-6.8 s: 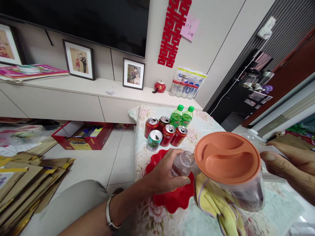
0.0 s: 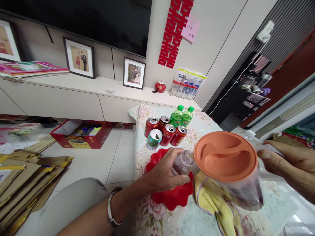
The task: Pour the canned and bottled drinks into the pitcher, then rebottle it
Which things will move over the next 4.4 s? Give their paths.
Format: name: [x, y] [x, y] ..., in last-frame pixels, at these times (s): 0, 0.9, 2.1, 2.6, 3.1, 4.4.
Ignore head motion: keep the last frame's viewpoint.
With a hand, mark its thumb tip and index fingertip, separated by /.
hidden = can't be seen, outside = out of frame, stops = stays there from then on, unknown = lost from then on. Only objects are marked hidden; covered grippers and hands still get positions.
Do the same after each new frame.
right hand: [258, 153]/[269, 171] [256, 153]/[268, 169] [257, 153]/[267, 168] [256, 154]/[267, 168] [255, 153]/[267, 168] [256, 154]/[264, 165]

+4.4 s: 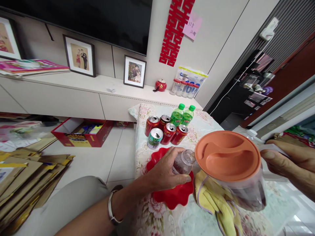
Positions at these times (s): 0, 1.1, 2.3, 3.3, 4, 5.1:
right hand: [259, 154]/[267, 165] [260, 154]/[266, 166] [259, 154]/[264, 164] [260, 156]/[263, 163] [261, 156]/[265, 165] [260, 155]/[261, 162]

